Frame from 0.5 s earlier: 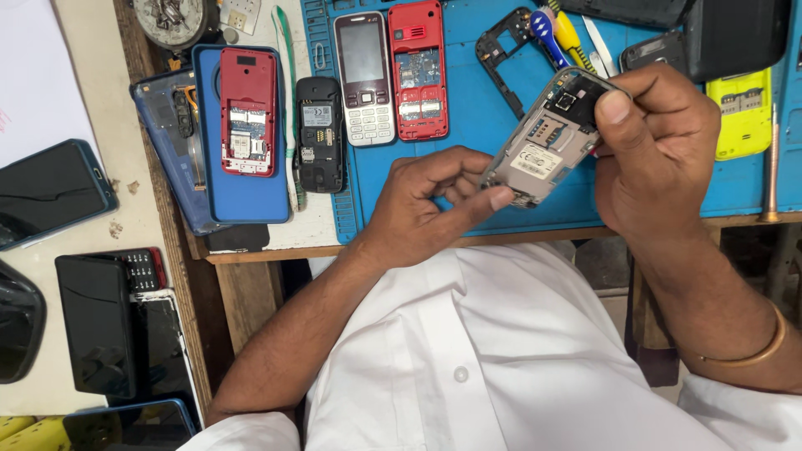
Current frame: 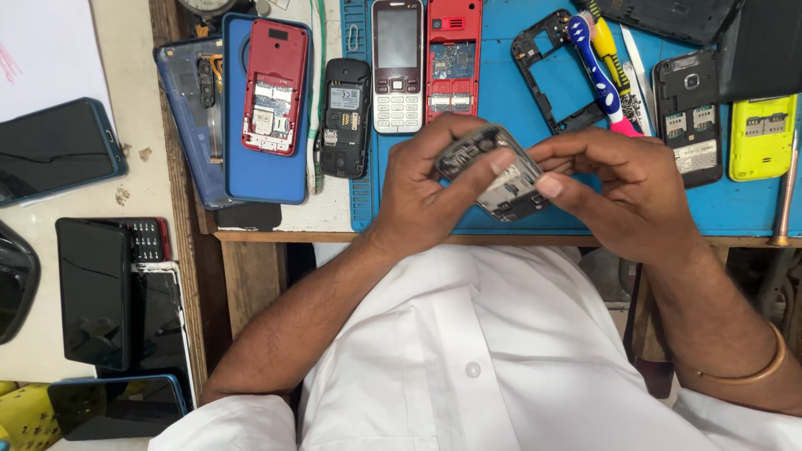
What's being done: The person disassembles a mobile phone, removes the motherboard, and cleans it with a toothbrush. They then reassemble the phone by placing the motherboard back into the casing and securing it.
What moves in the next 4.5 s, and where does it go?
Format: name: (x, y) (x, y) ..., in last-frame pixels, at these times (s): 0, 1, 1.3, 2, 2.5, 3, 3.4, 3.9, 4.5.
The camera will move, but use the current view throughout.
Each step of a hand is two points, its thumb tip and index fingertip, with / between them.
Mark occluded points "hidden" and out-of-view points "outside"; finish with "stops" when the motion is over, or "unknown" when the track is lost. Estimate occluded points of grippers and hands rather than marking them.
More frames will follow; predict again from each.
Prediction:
grey phone with exposed back: (497, 175) (530, 190) (526, 191) (509, 186) (487, 148) (471, 149) (462, 150) (469, 153) (487, 166)
left hand: (499, 162)/(496, 143) (517, 190)/(517, 183) (509, 179)/(509, 182) (499, 166)/(514, 155) (479, 146)/(468, 88) (468, 139)/(459, 79) (459, 141)/(460, 127) (474, 156)/(475, 142) (474, 172)/(482, 170)
right hand: (540, 187)/(529, 158) (552, 179)/(558, 186) (557, 176)/(562, 187) (551, 173)/(536, 152) (541, 183)/(535, 168) (500, 173)/(480, 170) (499, 178)/(474, 175) (503, 164)/(483, 185) (521, 189)/(498, 211)

